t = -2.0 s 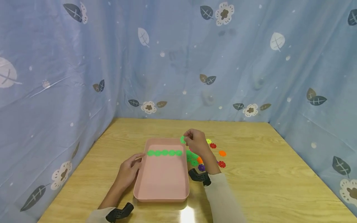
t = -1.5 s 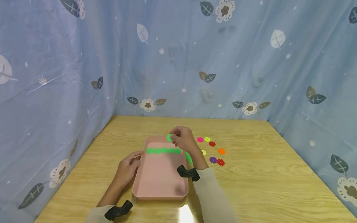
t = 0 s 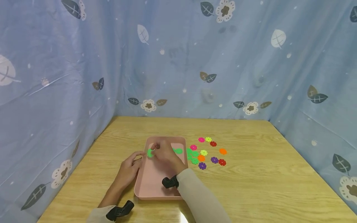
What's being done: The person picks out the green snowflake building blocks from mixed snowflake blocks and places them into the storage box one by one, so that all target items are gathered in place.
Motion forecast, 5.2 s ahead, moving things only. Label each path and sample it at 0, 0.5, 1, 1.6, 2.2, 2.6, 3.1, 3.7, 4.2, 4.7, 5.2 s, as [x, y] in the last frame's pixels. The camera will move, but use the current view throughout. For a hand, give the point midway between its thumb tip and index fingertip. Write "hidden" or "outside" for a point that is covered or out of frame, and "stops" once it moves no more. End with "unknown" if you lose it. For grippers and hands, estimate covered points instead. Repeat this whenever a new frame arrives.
green snowflake block: [189, 151] [189, 151] [189, 151] [189, 151] [189, 151] [189, 151] [189, 151] [190, 151] [186, 135] [166, 136] [157, 141]
right hand: [152, 152] [153, 157] [153, 158] [155, 143] [181, 136] [187, 144] [188, 152] [190, 153] [184, 136] [166, 133] [157, 141]

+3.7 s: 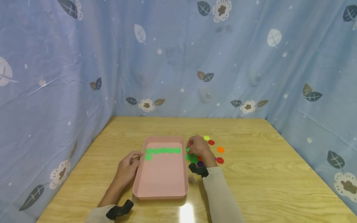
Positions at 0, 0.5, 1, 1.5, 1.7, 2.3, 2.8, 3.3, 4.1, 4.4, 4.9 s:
green snowflake block: [188, 150] [184, 134] [164, 135] [155, 141] [155, 148] [155, 157] stops
right hand: [189, 152] [182, 135] [165, 133] [155, 140] [155, 146] [157, 154] [158, 157] [158, 157] [157, 146] [162, 140] [177, 138]

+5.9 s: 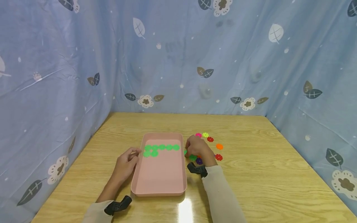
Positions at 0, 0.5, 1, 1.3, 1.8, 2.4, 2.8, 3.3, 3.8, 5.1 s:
green snowflake block: [186, 153] [186, 152] [181, 133] [168, 133] [161, 144] [162, 153] stops
right hand: [186, 154] [187, 153] [181, 132] [169, 132] [162, 143] [163, 149] [163, 150] [162, 150] [164, 141] [194, 152]

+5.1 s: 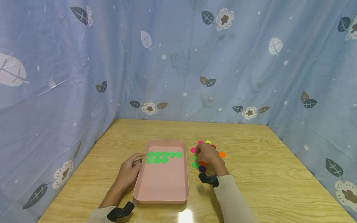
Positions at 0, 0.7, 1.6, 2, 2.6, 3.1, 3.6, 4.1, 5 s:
green snowflake block: [196, 157] [196, 149] [173, 155] [174, 161] stops
green snowflake block: [195, 165] [195, 165] [195, 165] [195, 165] [195, 165] [195, 165] [195, 165] [196, 165] [188, 156]
right hand: [197, 160] [195, 151] [175, 152] [180, 156] [176, 156] [184, 146] [190, 149] [195, 166] [187, 152]

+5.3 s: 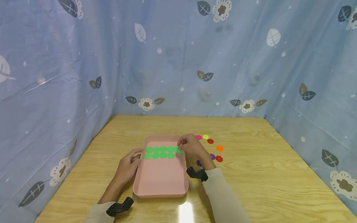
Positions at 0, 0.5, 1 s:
right hand: [179, 148] [178, 153] [180, 155]

